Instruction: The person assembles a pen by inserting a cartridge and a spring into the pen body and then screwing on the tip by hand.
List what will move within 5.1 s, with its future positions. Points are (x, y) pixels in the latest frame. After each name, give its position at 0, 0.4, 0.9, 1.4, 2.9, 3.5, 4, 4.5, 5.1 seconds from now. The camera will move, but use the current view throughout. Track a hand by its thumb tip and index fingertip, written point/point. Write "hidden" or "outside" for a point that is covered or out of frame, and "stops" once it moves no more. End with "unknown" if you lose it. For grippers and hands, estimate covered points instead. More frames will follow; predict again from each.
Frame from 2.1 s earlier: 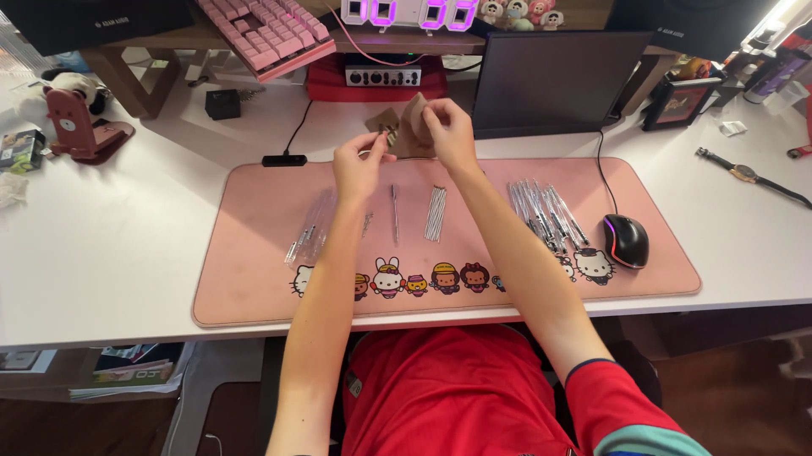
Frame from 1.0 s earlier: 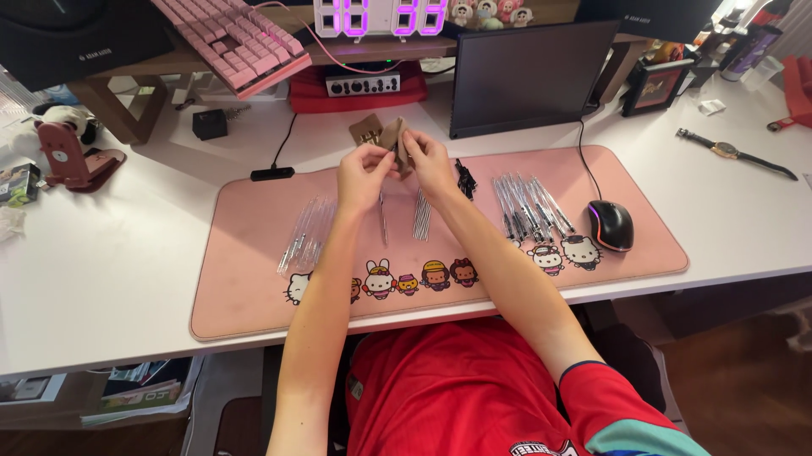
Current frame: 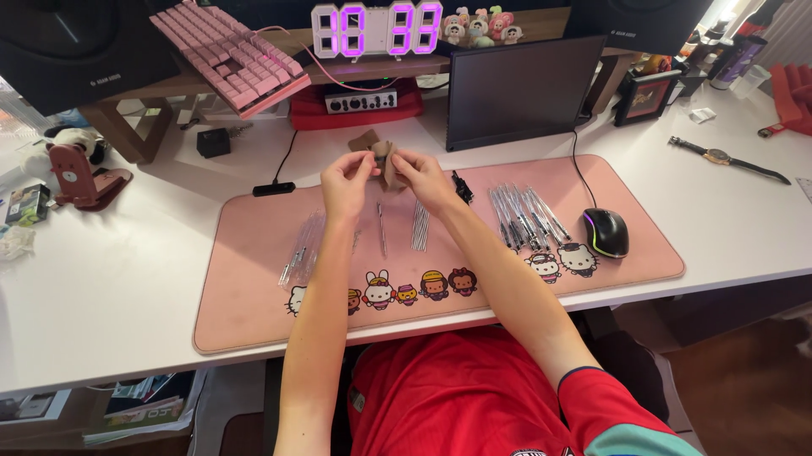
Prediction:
black pen tip section: (379, 160) (379, 157) (381, 157) (379, 159) (381, 155) (381, 156) (378, 155) (357, 151) hidden
left hand: (372, 155)/(372, 152) (372, 152)/(371, 148) (376, 153)/(376, 148) (375, 153)/(375, 149) (374, 151)/(375, 148) (376, 155)/(376, 147) (383, 159)/(382, 151) (349, 147)/(353, 146) (390, 165)/(382, 161)

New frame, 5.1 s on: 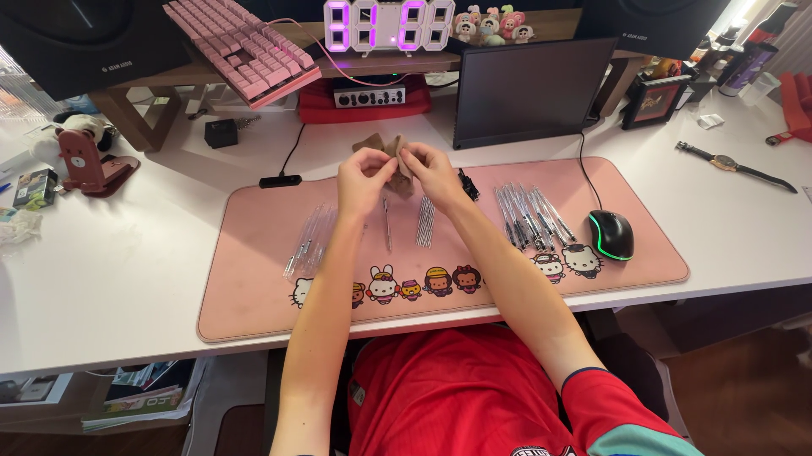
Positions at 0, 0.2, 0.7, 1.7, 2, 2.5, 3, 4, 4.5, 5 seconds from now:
left hand: (398, 161)/(391, 156) (386, 147)/(394, 166) (392, 154)/(398, 168) (396, 155)/(396, 167) (392, 155)/(396, 170) (403, 162)/(395, 169) (395, 154)/(398, 171) (395, 153)/(397, 166) (398, 165)/(394, 166) (393, 154)/(394, 171)

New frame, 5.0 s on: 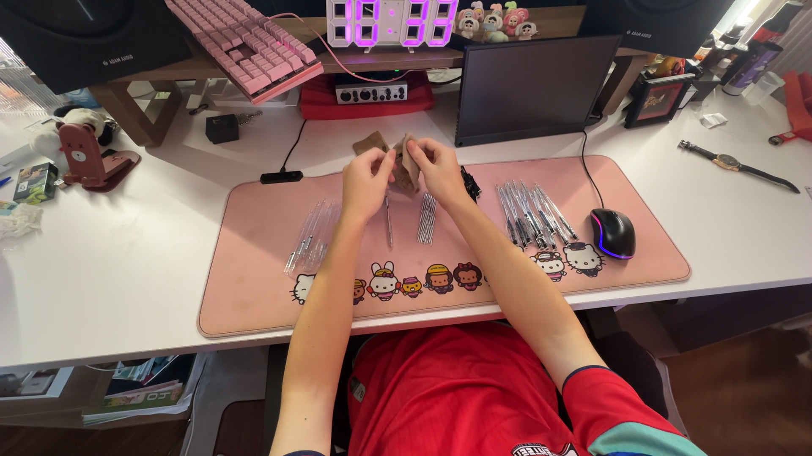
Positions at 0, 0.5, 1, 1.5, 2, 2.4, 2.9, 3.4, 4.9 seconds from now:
brown cloth: (405, 165) (404, 164) (404, 163) (403, 165) (403, 165) (403, 160) (403, 169) (403, 167) (399, 148)
black pen tip section: hidden hidden hidden hidden hidden hidden (394, 159) (391, 150) (366, 134)
left hand: (395, 151)/(396, 168) (397, 155)/(396, 159) (397, 156)/(396, 160) (396, 156)/(395, 161) (397, 155)/(396, 161) (395, 154)/(397, 168) (396, 164)/(393, 165) (387, 148)/(396, 166) (357, 140)/(355, 134)
right hand: (411, 141)/(407, 153) (411, 141)/(406, 149) (411, 140)/(405, 150) (411, 140)/(405, 149) (411, 140)/(405, 149) (409, 137)/(404, 137) (410, 143)/(403, 145) (403, 143)/(397, 144) (417, 108)/(415, 99)

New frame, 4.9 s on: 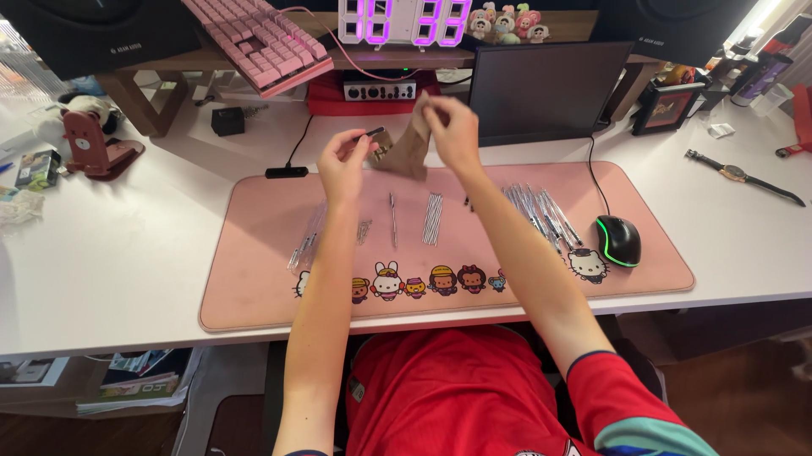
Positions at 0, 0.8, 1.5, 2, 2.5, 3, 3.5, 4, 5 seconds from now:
black pen tip section: (374, 132) (394, 145) (446, 142) (449, 139) (448, 141) (447, 140) (449, 138) (445, 141) (436, 146)
clear pen body: (392, 220) (392, 220) (392, 220) (392, 220) (402, 186) (412, 184) (417, 187) (418, 188) (412, 186)
left hand: (365, 137)/(363, 131) (387, 149)/(384, 139) (401, 190)/(393, 183) (401, 199)/(396, 177) (401, 180)/(391, 161) (416, 175)/(412, 163) (420, 179)/(422, 168) (422, 182)/(425, 170) (418, 171)/(420, 163)
right hand: (426, 107)/(425, 98) (405, 140)/(400, 132) (456, 135)/(455, 127) (458, 134)/(459, 124) (458, 133)/(459, 125) (458, 131)/(456, 123) (460, 131)/(455, 121) (455, 134)/(451, 123) (444, 139)/(439, 130)

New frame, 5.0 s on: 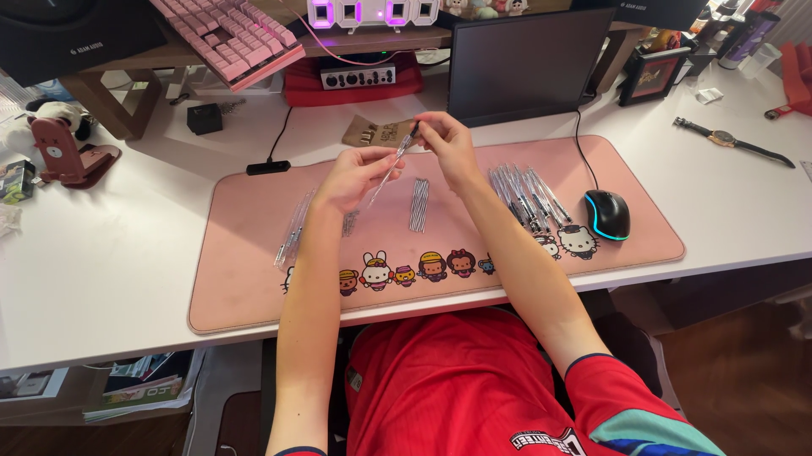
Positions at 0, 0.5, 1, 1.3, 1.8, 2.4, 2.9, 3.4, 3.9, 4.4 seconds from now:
black pen tip section: (412, 132) (403, 141) (406, 136) (402, 128) (397, 128) (409, 129) (415, 127) (375, 155) (373, 159) (387, 159)
clear pen body: (387, 175) (384, 178) (391, 170) (391, 166) (389, 166) (393, 163) (396, 145) (350, 131) (358, 134) (359, 137)
left hand: (395, 159)/(398, 151) (394, 157)/(396, 148) (396, 154)/(402, 155) (396, 155)/(401, 155) (396, 154)/(399, 154) (382, 139)/(400, 155) (390, 150)/(389, 141) (348, 122)/(359, 128) (360, 125)/(370, 138) (361, 125)/(370, 136)
right hand: (420, 124)/(414, 115) (409, 133)/(402, 125) (410, 131)/(406, 114) (402, 135)/(402, 108) (393, 141)/(398, 114) (401, 136)/(409, 112) (401, 131)/(410, 116) (378, 169)/(379, 159) (374, 169)/(362, 146) (391, 144)/(370, 145)

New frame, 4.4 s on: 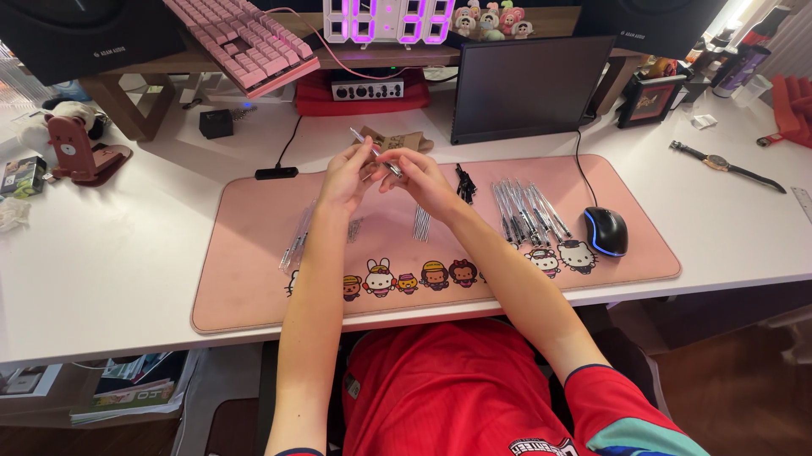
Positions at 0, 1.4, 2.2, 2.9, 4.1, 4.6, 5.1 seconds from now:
black pen tip section: (395, 170) (383, 141) (348, 120) (352, 122) (358, 120) stops
clear pen body: (369, 147) (418, 134) (375, 151) stops
left hand: (371, 135)/(379, 147) (341, 123)/(386, 135) (364, 134)/(367, 135) (362, 139)/(365, 139) (367, 138)/(369, 139) stops
right hand: (400, 155)/(379, 155) (446, 125)/(444, 124) (404, 145)/(400, 146) (591, 213)/(606, 197) (593, 223)/(602, 204) (587, 223)/(603, 207) (595, 229)/(601, 208)

